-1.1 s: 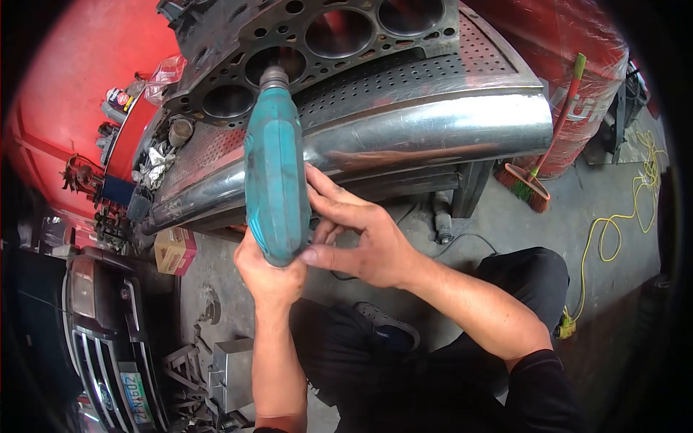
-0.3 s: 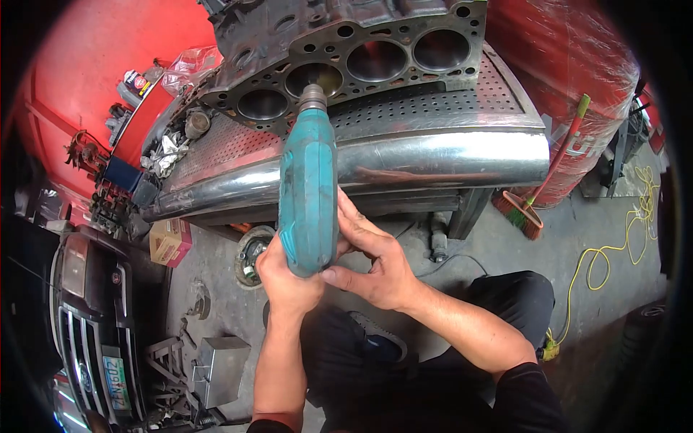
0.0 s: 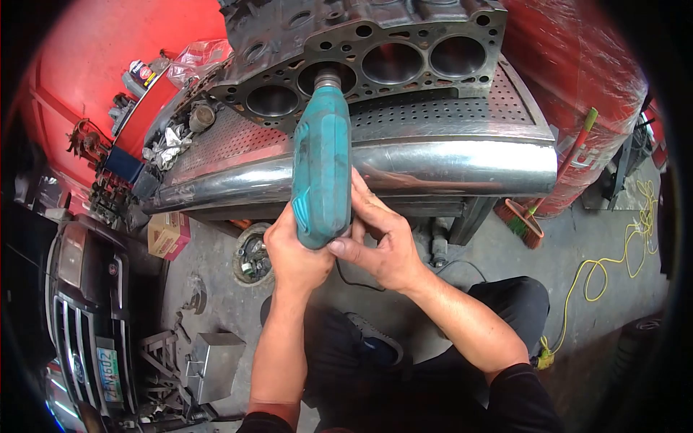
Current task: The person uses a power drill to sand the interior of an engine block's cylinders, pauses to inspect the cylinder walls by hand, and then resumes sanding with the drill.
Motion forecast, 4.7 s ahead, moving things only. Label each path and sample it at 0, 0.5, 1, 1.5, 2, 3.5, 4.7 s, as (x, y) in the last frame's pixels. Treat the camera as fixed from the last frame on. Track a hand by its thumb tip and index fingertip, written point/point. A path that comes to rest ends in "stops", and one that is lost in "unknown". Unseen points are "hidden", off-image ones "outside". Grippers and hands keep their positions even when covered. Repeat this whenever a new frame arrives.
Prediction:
teal power drill: (323, 162) (325, 134) (326, 122) (328, 125) (331, 155) (345, 175) (330, 119)
left hand: (335, 227)/(316, 197) (339, 185)/(316, 176) (348, 175)/(320, 169) (344, 177)/(321, 167) (345, 212)/(316, 208) (351, 234)/(322, 219) (346, 174)/(318, 169)
right hand: (332, 248)/(341, 175) (321, 199)/(339, 141) (337, 167)/(335, 157) (339, 165)/(334, 150) (337, 224)/(341, 180) (342, 251)/(350, 205) (336, 171)/(338, 142)

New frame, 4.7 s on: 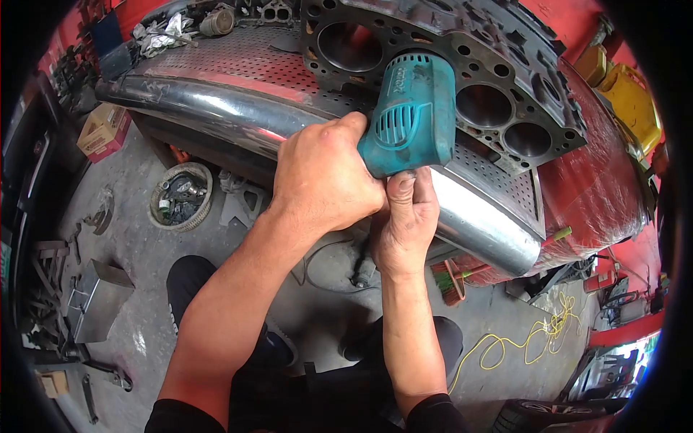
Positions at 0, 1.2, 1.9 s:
teal power drill: (412, 111) (370, 199) (371, 195)
left hand: (385, 174)/(354, 150) (338, 278)/(323, 248) (340, 275)/(325, 247)
right hand: (400, 171)/(395, 138) (325, 315)/(372, 225) (325, 304)/(376, 221)

